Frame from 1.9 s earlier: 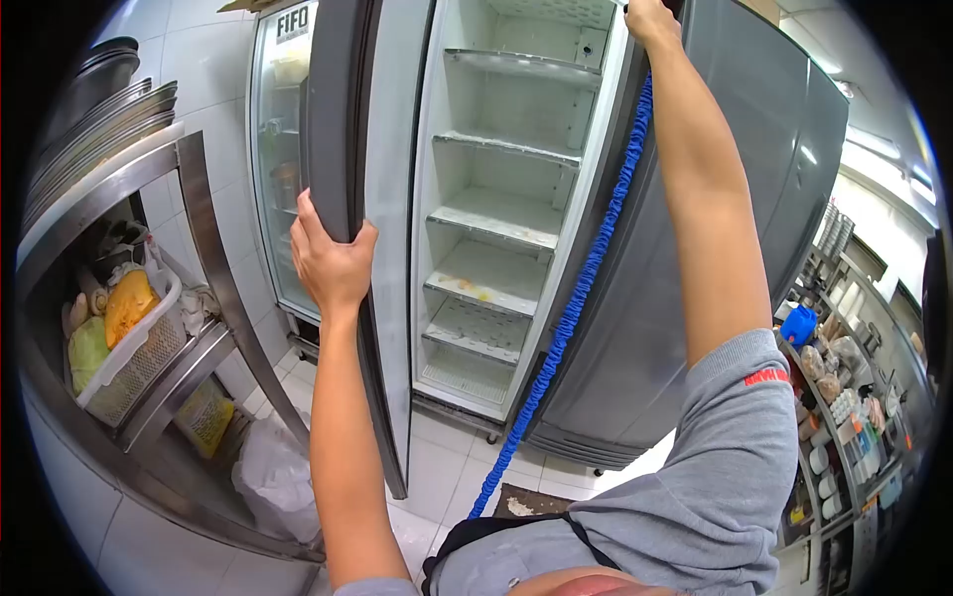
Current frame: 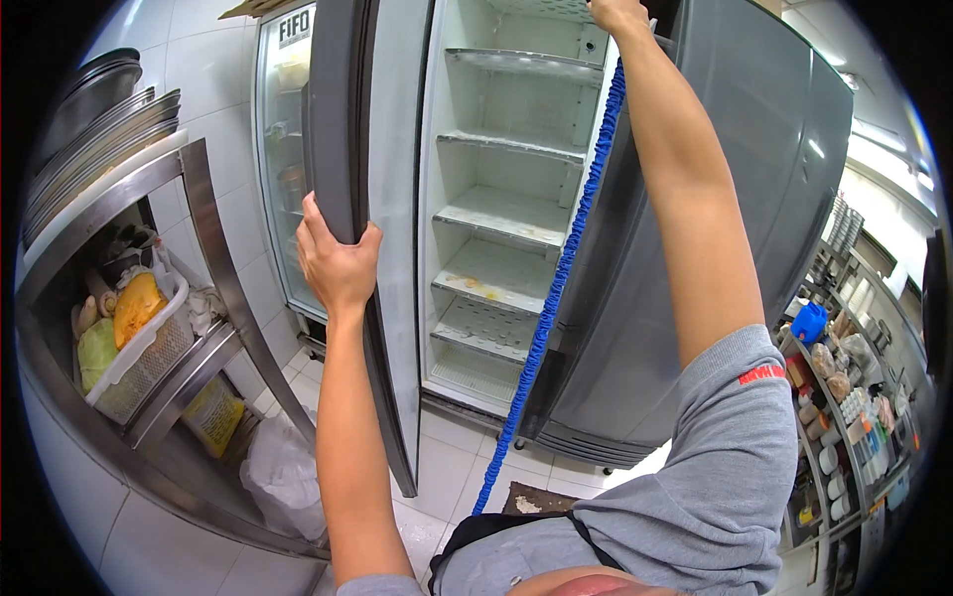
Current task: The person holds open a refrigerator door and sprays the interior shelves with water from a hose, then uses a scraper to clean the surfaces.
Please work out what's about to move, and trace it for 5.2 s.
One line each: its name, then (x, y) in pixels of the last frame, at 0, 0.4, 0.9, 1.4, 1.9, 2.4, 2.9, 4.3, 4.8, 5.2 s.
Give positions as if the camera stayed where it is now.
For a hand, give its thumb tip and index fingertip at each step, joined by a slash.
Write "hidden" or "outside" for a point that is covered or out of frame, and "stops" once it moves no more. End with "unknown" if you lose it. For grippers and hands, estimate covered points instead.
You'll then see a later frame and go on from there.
blue hose with spray nozzle: (563, 271) (565, 269) (541, 267) (544, 268) (531, 268) (545, 268) (544, 271) (596, 278) (588, 277) (569, 276)
right hand: (604, 0)/(602, 2) (590, 1)/(588, 3) (569, 1)/(569, 3) outside/(559, 4) outside/(556, 3) (565, 3)/(565, 5) (579, 6)/(580, 8) (623, 18)/(632, 15) (605, 20)/(618, 17) (592, 22)/(597, 22)

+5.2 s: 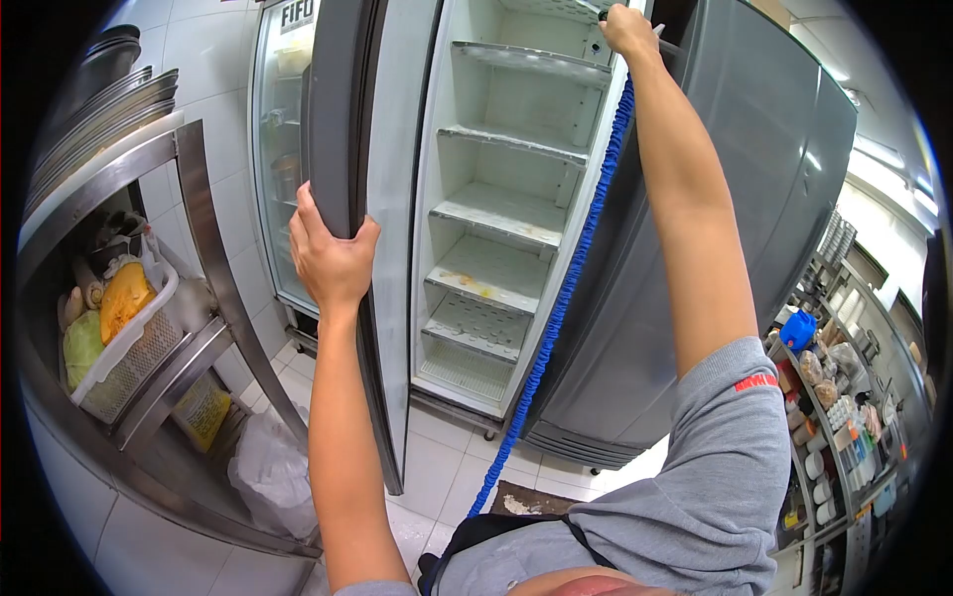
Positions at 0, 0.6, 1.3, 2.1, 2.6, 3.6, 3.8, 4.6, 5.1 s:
blue hose with spray nozzle: (570, 277) (572, 279) (570, 282) (567, 281) (560, 280) (606, 283) (600, 279) (573, 273) (577, 273)
right hand: (608, 24)/(613, 25) (611, 27)/(612, 28) (602, 30)/(614, 28) (594, 28)/(607, 26) (597, 28)/(606, 28) (649, 23)/(658, 24) (644, 20)/(655, 19) (619, 9)/(623, 11) (620, 11)/(624, 14)

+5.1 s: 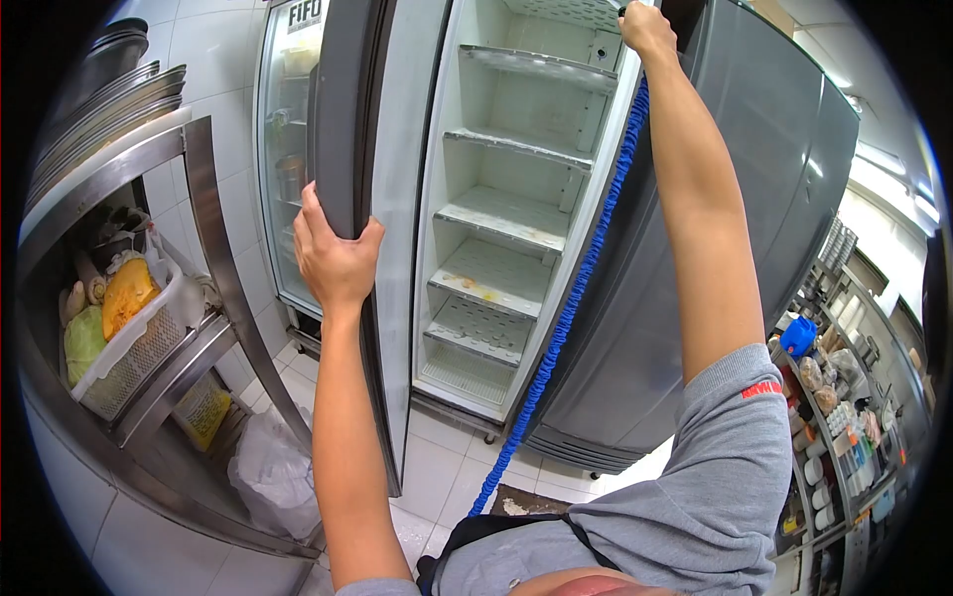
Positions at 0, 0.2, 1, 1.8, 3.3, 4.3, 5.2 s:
gray refrigerator door: (376, 190) (376, 190) (379, 191) (375, 191) (370, 192) (359, 207) (357, 214)
blue hose with spray nozzle: (582, 277) (576, 276) (561, 275) (590, 280) (594, 281) (593, 297) (601, 304)
right hand: (628, 18)/(632, 21) (627, 15)/(629, 18) (608, 17)/(610, 24) (632, 28)/(645, 28) (642, 30)/(641, 28) (644, 19)/(643, 16) (631, 3)/(636, 3)

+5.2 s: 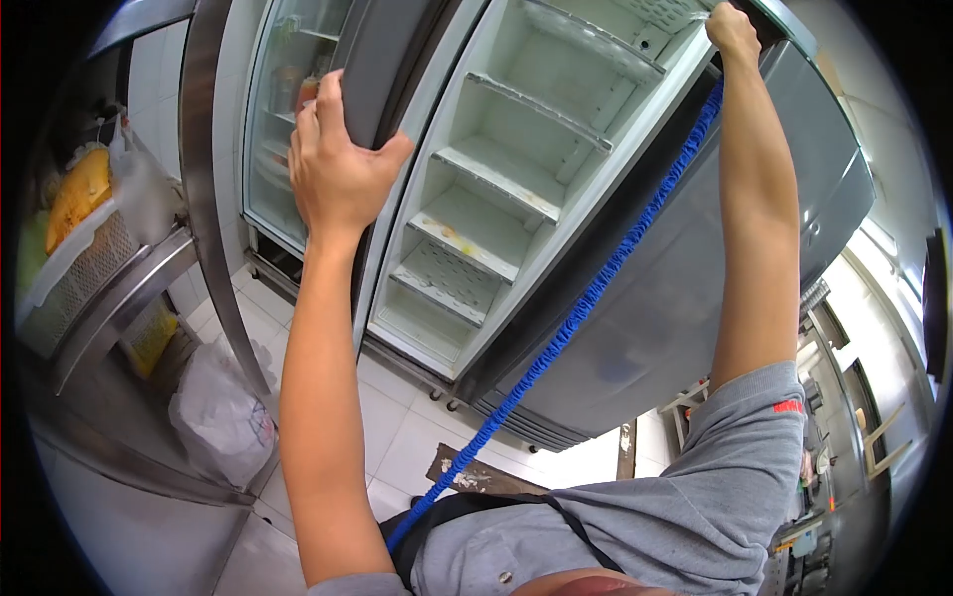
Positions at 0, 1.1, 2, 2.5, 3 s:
gray refrigerator door: (390, 127) (426, 109) stops
blue hose with spray nozzle: (599, 286) (572, 248) (569, 246) (569, 245) (580, 255)
right hand: (721, 19)/(723, 21) (694, 28)/(699, 32) (681, 24)/(688, 31) (678, 24)/(683, 31) (693, 40)/(694, 42)

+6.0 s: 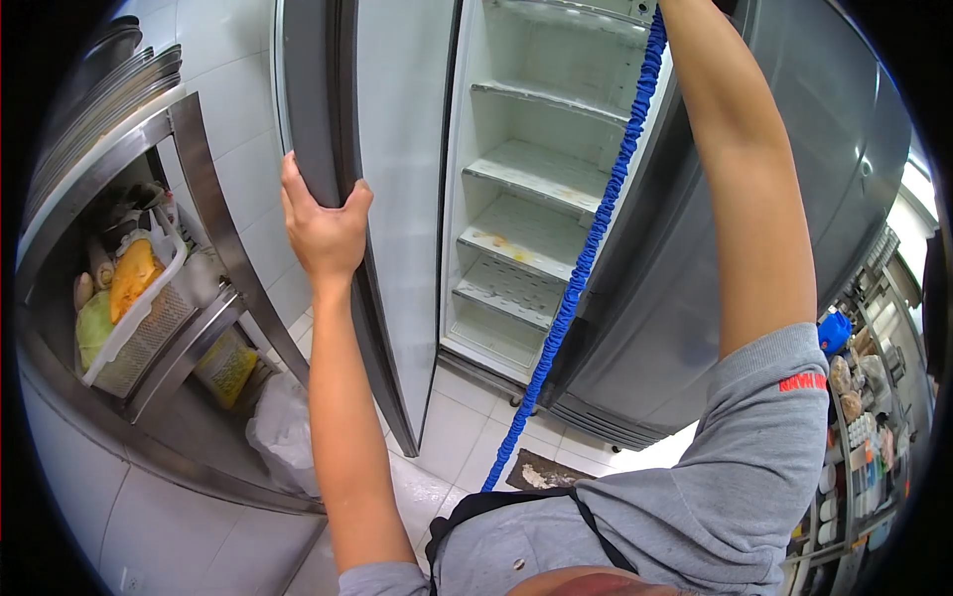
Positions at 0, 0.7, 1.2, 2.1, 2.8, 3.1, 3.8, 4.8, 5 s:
blue hose with spray nozzle: hidden hidden (603, 274) (548, 288) (584, 308) (569, 305) (576, 312) (541, 308) (545, 309)

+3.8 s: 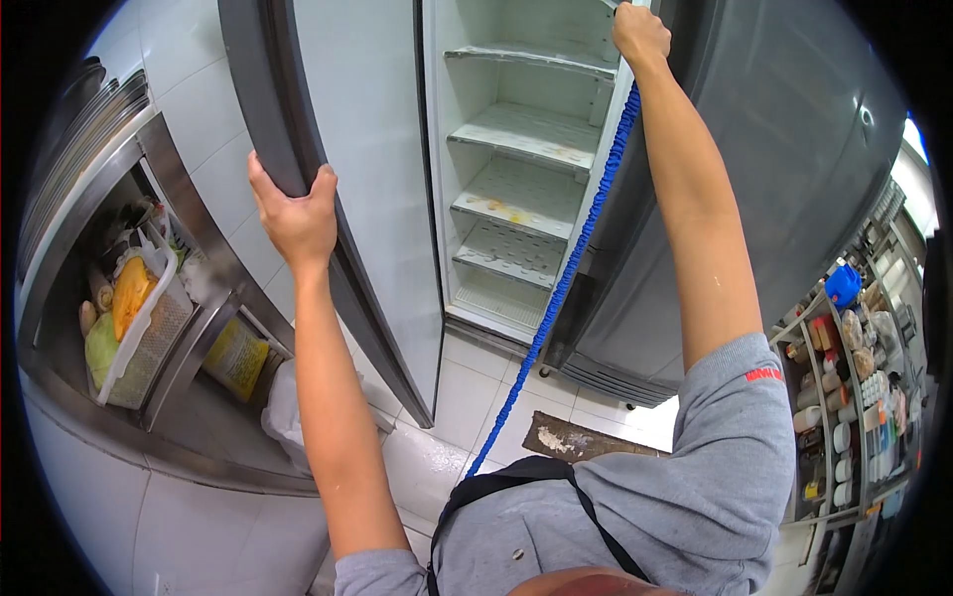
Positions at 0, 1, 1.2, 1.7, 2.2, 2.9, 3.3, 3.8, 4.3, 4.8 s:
blue hose with spray nozzle: (570, 271) (534, 269) (538, 270) (558, 276) (538, 270) (554, 274) (542, 269) (550, 272) (537, 267) (545, 266)
right hand: (625, 18)/(625, 24) (579, 30)/(581, 33) (590, 42)/(592, 40) (577, 39)/(591, 40) (574, 38)/(589, 37) (579, 37)/(592, 37) (577, 36)/(589, 38) (567, 34)/(581, 35) (561, 31)/(575, 32) (563, 26)/(578, 25)

